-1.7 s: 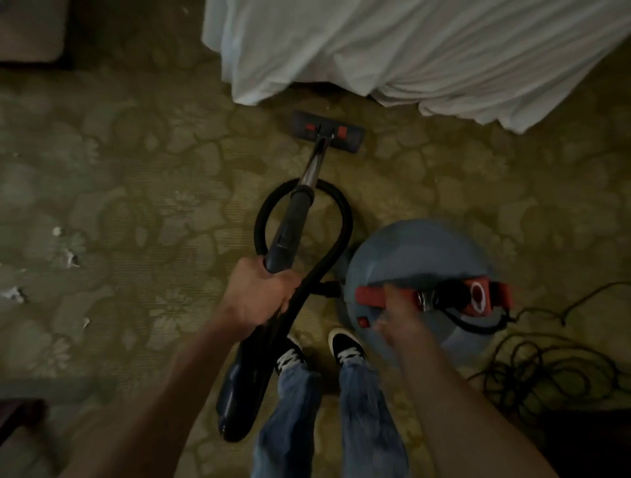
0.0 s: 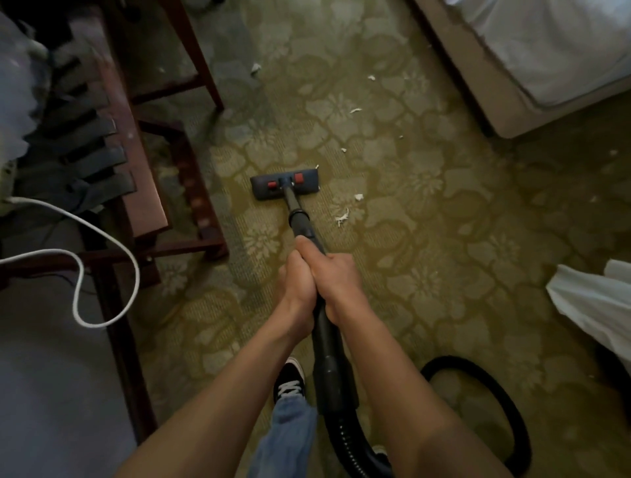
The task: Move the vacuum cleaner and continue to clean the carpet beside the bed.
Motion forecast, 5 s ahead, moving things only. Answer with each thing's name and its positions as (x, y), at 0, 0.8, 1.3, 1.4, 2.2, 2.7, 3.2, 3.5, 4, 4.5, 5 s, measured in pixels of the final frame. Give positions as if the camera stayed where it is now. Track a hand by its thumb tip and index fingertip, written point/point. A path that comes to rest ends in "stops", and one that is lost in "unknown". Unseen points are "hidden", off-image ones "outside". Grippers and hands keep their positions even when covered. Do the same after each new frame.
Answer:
vacuum wand with floor head and black hose: (305, 232) (346, 328) (377, 411) (382, 417) (373, 364) (383, 278) (379, 231) (375, 249) (375, 331) (391, 433) (396, 464)
left hand: (301, 246)/(316, 257) (344, 353)/(372, 371) (383, 444)/(415, 472) (386, 456)/outside (375, 395)/(404, 425) (379, 298)/(401, 329) (376, 242)/(395, 271) (371, 260)/(392, 291) (374, 349)/(398, 381) (389, 457)/outside outside
right hand: (295, 240)/(296, 273) (335, 345)/(330, 374) (364, 426)/(358, 454) (365, 433)/(356, 462) (365, 386)/(358, 417) (376, 293)/(366, 324) (373, 239)/(362, 271) (369, 263)/(360, 286) (371, 340)/(361, 365) (385, 447)/(369, 468) outside

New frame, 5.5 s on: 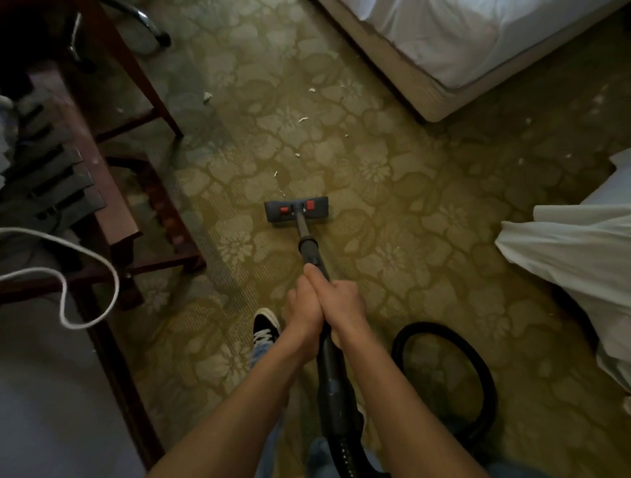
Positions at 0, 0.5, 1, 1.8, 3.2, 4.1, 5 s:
vacuum wand with floor head and black hose: (311, 254) (268, 172) (271, 132) (309, 99) (265, 155) (294, 77) (323, 53)
left hand: (312, 272)/(333, 294) (264, 189)/(284, 206) (271, 150)/(285, 161) (309, 112)/(325, 119) (247, 157)/(256, 179) (316, 71)/(319, 99) (343, 69)/(335, 88)
right hand: (300, 264)/(301, 301) (262, 184)/(264, 216) (268, 144)/(269, 175) (303, 111)/(304, 140) (249, 175)/(260, 193) (290, 104)/(295, 104) (317, 77)/(320, 76)

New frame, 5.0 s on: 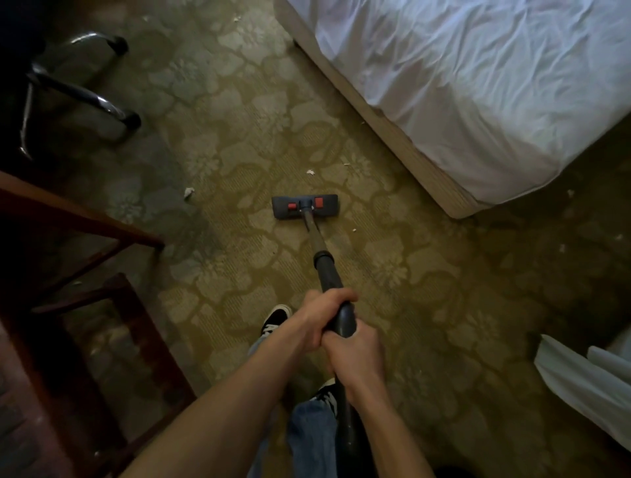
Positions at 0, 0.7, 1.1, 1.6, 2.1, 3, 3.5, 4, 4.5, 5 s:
vacuum wand with floor head and black hose: (328, 273) (324, 184) (359, 166) (371, 211) (411, 317) (401, 307) (368, 186) (365, 142) (364, 148) (364, 213)
left hand: (358, 302)/(346, 305) (351, 212)/(340, 217) (383, 191)/(369, 200) (397, 239)/(383, 242) (442, 349)/(417, 343) (424, 349)/(403, 346) (388, 213)/(374, 216) (379, 171)/(368, 178) (379, 174)/(369, 181) (384, 241)/(367, 244)
right hand: (322, 338)/(326, 331) (318, 235)/(319, 232) (349, 212)/(351, 209) (362, 259)/(364, 254) (400, 380)/(401, 375) (392, 379)/(392, 376) (358, 230)/(359, 233) (348, 180)/(349, 180) (348, 185)/(350, 188) (349, 257)/(350, 258)

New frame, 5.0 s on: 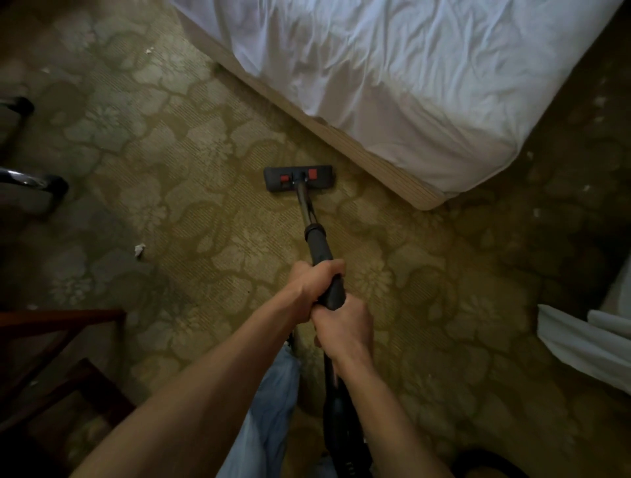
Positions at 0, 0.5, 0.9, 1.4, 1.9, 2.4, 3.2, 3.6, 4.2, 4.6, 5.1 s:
vacuum wand with floor head and black hose: (319, 247) (362, 345) (406, 415) (378, 367) (322, 242) (328, 236) (386, 302) (346, 241) (353, 248) (401, 326) (551, 416)
left hand: (348, 275)/(332, 276) (397, 374)/(376, 365) (443, 459)/(421, 446) (410, 410)/(395, 406) (351, 268)/(338, 275) (356, 263)/(344, 268) (414, 332)/(392, 334) (375, 265)/(359, 271) (384, 274)/(370, 275) (432, 358)/(408, 353) (575, 466)/(552, 460)
right hand: (312, 306)/(314, 306) (361, 420)/(362, 419) outside (380, 457)/(380, 453) (320, 301)/(323, 302) (326, 291)/(329, 294) (386, 376)/(388, 374) (344, 297)/(348, 300) (352, 307)/(351, 308) (407, 402)/(407, 406) outside

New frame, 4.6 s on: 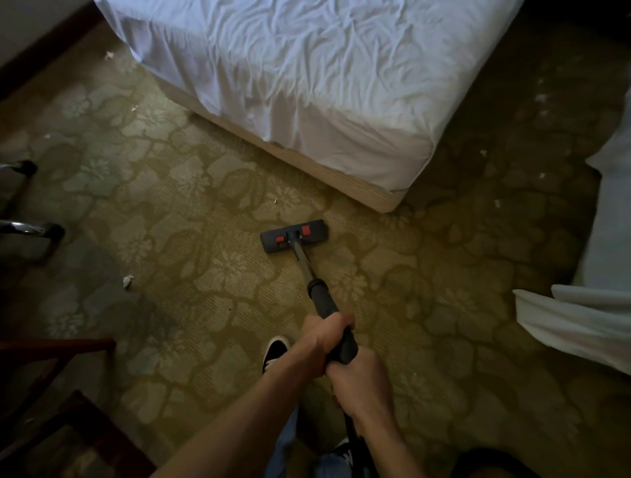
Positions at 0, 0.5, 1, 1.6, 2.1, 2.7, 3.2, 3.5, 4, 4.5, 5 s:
vacuum wand with floor head and black hose: (324, 302) (471, 368) (544, 306) (586, 200) (606, 216) (607, 227) (584, 133) (579, 101) (589, 115) outside outside
left hand: (355, 327)/(343, 330) (499, 414)/(483, 414) (557, 347)/(537, 346) (596, 228)/(578, 228) (627, 246)/(594, 254) (608, 270)/(609, 265) (584, 168)/(582, 163) (589, 130)/(580, 132) (599, 149)/(597, 143) outside outside
right hand: (328, 367)/(327, 370) (467, 439)/(464, 443) (532, 361)/(528, 362) (560, 228)/(562, 231) (571, 248)/(568, 258) (562, 277)/(574, 283) (548, 175)/(549, 178) (547, 144)/(551, 144) (562, 155)/(556, 162) (606, 208)/(619, 208) (626, 166)/outside

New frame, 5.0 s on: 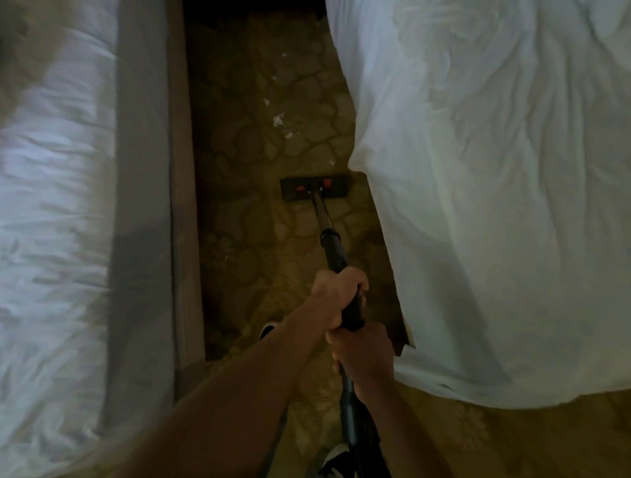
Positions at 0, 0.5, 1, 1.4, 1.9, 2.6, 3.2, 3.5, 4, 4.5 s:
vacuum wand with floor head and black hose: (335, 252) (332, 176) (348, 233) (332, 266) (339, 221) (261, 107) (263, 80) (281, 106) (347, 188) (351, 198)
left hand: (366, 291)/(357, 282) (361, 212)/(355, 207) (381, 271)/(371, 267) (365, 307)/(356, 302) (368, 263)/(355, 259) (288, 137)/(285, 136) (291, 104)/(287, 106) (309, 131)/(308, 136) (380, 222)/(371, 222) (384, 230)/(376, 228)
right hand: (331, 338)/(335, 348) (326, 252)/(328, 252) (348, 321)/(354, 326) (334, 358)/(338, 366) (330, 295)/(332, 301) (263, 170)/(266, 170) (266, 137)/(269, 140) (283, 168)/(285, 169) (352, 264)/(357, 275) (356, 272)/(359, 281)

